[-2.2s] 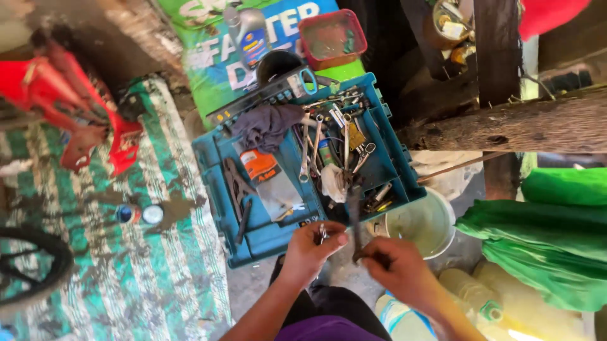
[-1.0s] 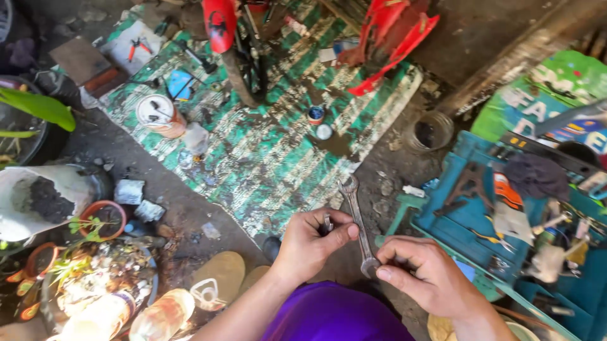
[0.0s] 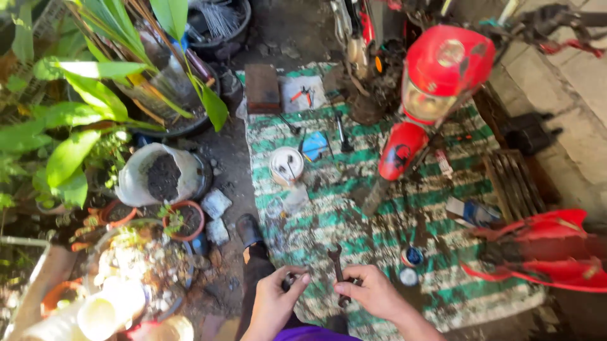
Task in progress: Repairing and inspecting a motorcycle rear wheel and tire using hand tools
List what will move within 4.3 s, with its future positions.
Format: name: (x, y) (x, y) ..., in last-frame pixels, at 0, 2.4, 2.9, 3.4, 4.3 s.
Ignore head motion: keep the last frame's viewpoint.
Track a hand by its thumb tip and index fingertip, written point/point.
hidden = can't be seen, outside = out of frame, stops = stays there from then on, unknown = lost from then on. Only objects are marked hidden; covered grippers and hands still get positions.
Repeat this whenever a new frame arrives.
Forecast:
steel open-end wrench: (339, 276) hidden hidden hidden outside
small metal valve piece: (289, 279) (268, 55) (266, 2) hidden hidden
low wooden stool: (262, 88) (282, 52) outside outside outside
left hand: (307, 277)/(305, 277) (279, 58)/(273, 64) (267, 2)/(265, 8) outside/(249, 0) outside

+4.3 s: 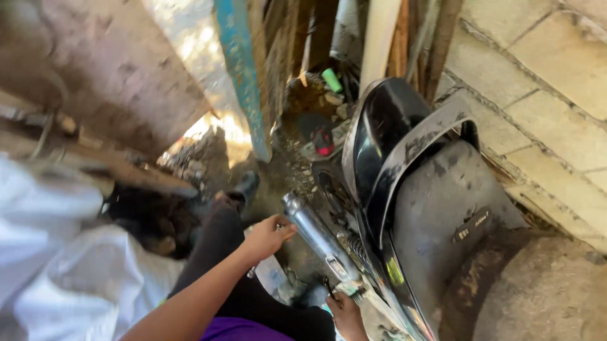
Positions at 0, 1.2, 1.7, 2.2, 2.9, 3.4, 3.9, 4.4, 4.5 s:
steel open-end wrench: (328, 287) (325, 204) (290, 239) (309, 212) (330, 184) (328, 182) (318, 184) (329, 191) (329, 191)
left hand: (295, 225)/(290, 233) (331, 145)/(348, 160) (325, 174)/(338, 151) (332, 177)/(341, 155) (327, 178)/(337, 156) (321, 176)/(335, 155) stops
right hand: (328, 296)/(331, 304) (322, 207)/(322, 208) (295, 244)/(293, 241) (301, 233)/(297, 217) (326, 191)/(331, 186) (325, 188)/(327, 185) (314, 185)/(317, 185) (324, 195)/(331, 191) (325, 195)/(331, 191)

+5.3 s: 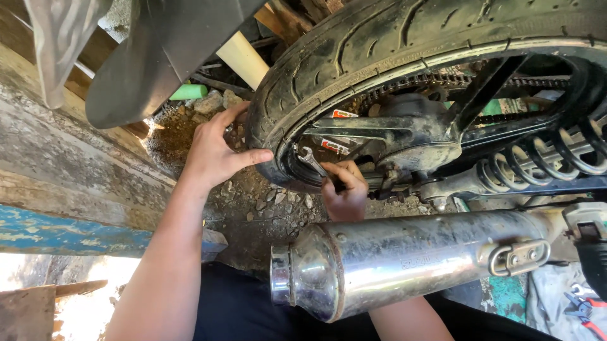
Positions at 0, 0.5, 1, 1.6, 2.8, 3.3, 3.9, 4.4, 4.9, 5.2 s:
steel open-end wrench: (321, 170) (309, 167) (307, 164) (316, 172) (296, 174) (320, 161) (303, 165) (319, 165) (306, 166) (298, 175)
left hand: (273, 160)/(250, 106) (274, 159)/(251, 106) (274, 159)/(252, 106) (276, 161)/(252, 106) (267, 166)/(253, 118) stops
right hand: (325, 179)/(322, 165) (315, 180)/(313, 166) (308, 178)/(307, 163) (312, 184)/(307, 180) (298, 187)/(293, 172) (322, 174)/(320, 158) (305, 174)/(304, 160) (319, 173)/(312, 166) (308, 174)/(306, 162) (304, 181)/(294, 175)

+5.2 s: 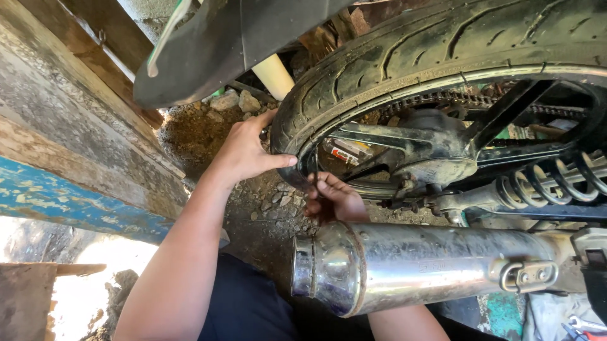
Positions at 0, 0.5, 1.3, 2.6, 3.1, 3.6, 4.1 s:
steel open-end wrench: (316, 177) (335, 175) (323, 165) (322, 185) (326, 189) (324, 175) (317, 175)
right hand: (321, 184)/(312, 177) (339, 176)/(329, 174) (324, 165)/(317, 165) (323, 209)/(322, 205) (338, 207)/(324, 205) (326, 194)/(330, 180) (311, 185)/(318, 175)

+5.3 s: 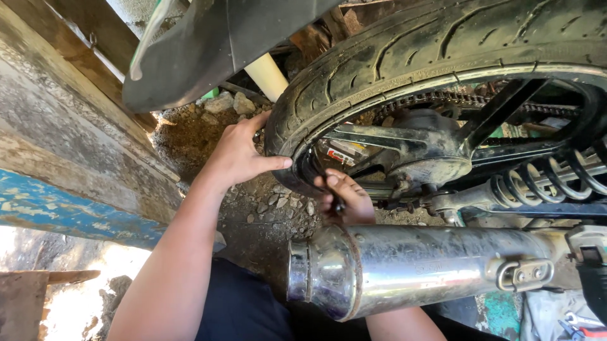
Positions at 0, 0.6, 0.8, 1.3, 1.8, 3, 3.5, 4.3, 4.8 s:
steel open-end wrench: (325, 180) (322, 169) (320, 173) (321, 166) (318, 167) (319, 166) (319, 184) (320, 168) (312, 173)
right hand: (332, 177)/(329, 171) (327, 178)/(328, 163) (321, 179)/(323, 166) (323, 171)/(324, 162) (320, 174)/(321, 164) (325, 174)/(316, 170) (320, 182)/(309, 183) (324, 174)/(323, 164) (315, 187)/(307, 177)

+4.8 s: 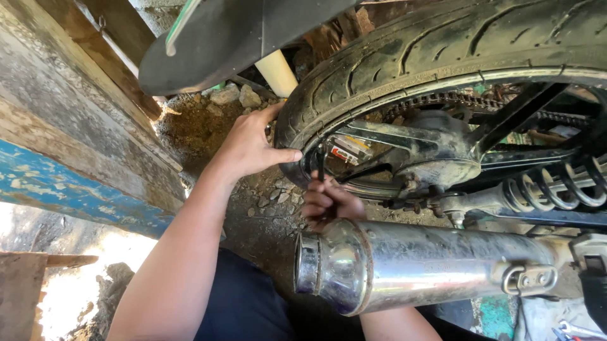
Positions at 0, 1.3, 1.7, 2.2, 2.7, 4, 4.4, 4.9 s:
steel open-end wrench: (321, 169) (320, 170) (338, 171) (329, 164) (325, 165) (328, 156) (319, 170) (338, 164)
right hand: (323, 182)/(316, 173) (325, 182)/(315, 176) (341, 180)/(338, 169) (331, 170)/(330, 160) (325, 171)/(323, 160) (328, 163)/(328, 146) (321, 181)/(320, 165) (340, 174)/(338, 157)

